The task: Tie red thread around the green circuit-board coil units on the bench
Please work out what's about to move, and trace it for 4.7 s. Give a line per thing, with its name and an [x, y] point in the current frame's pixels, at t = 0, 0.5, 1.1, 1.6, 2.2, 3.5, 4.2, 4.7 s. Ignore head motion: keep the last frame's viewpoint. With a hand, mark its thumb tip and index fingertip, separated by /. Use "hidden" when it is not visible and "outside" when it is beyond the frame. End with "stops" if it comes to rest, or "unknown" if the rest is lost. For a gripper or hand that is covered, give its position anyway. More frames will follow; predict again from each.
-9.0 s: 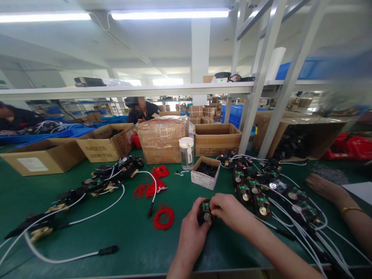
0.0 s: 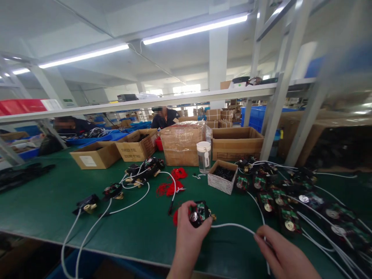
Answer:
black circuit-board unit with white cable: [201, 214] [219, 220] [223, 218] [221, 220] [221, 215] stops
left hand: [206, 218]/[195, 204] [216, 231]/[217, 210] [225, 232]/[223, 205] [222, 235]/[219, 204] [169, 212]/[170, 212] [211, 205]/[203, 204] [214, 209]/[215, 214] [216, 219]/[216, 219]

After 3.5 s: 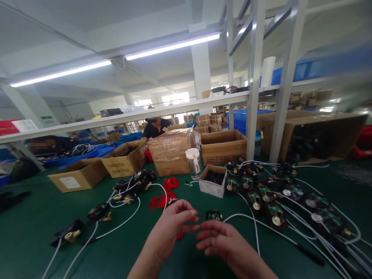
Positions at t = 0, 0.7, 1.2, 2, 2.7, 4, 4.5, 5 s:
left hand: [199, 212]/[192, 213] [203, 216]/[206, 220] [206, 225]/[207, 226] [213, 226]/[212, 227] [208, 232]/[213, 234] [204, 217]/[207, 216] [204, 216]/[207, 217] [202, 212]/[205, 215]
right hand: [211, 247]/[200, 229] [211, 228]/[209, 225] [212, 229]/[209, 227] [217, 224]/[216, 220] [224, 225]/[219, 228] [219, 213]/[215, 215] stops

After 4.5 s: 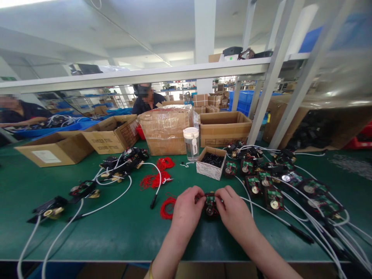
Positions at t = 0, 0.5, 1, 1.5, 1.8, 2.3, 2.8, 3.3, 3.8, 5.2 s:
left hand: [201, 198]/[205, 200] [199, 195]/[203, 197] [201, 200]/[204, 196] [197, 193]/[201, 190] [205, 197]/[210, 198] stops

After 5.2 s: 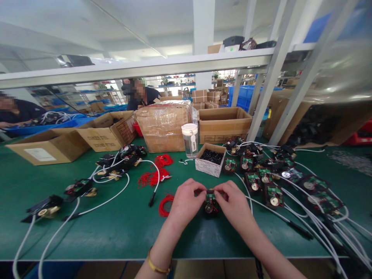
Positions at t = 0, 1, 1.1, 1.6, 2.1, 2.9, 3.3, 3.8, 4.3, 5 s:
left hand: [202, 192]/[208, 193] [202, 192]/[207, 192] [202, 192]/[207, 192] [203, 195]/[206, 192] [202, 195]/[207, 192] [202, 194]/[206, 193] [202, 197]/[206, 193] [201, 208]/[206, 191] [202, 212]/[205, 191] [211, 214]/[207, 192]
right hand: [216, 191]/[213, 194] [218, 193]/[213, 192] [218, 193]/[213, 193] [217, 193]/[213, 192] [219, 192]/[213, 191] [218, 192]/[213, 192] [218, 196]/[213, 192] [220, 206]/[215, 191] [219, 211]/[215, 194] [220, 212]/[215, 194]

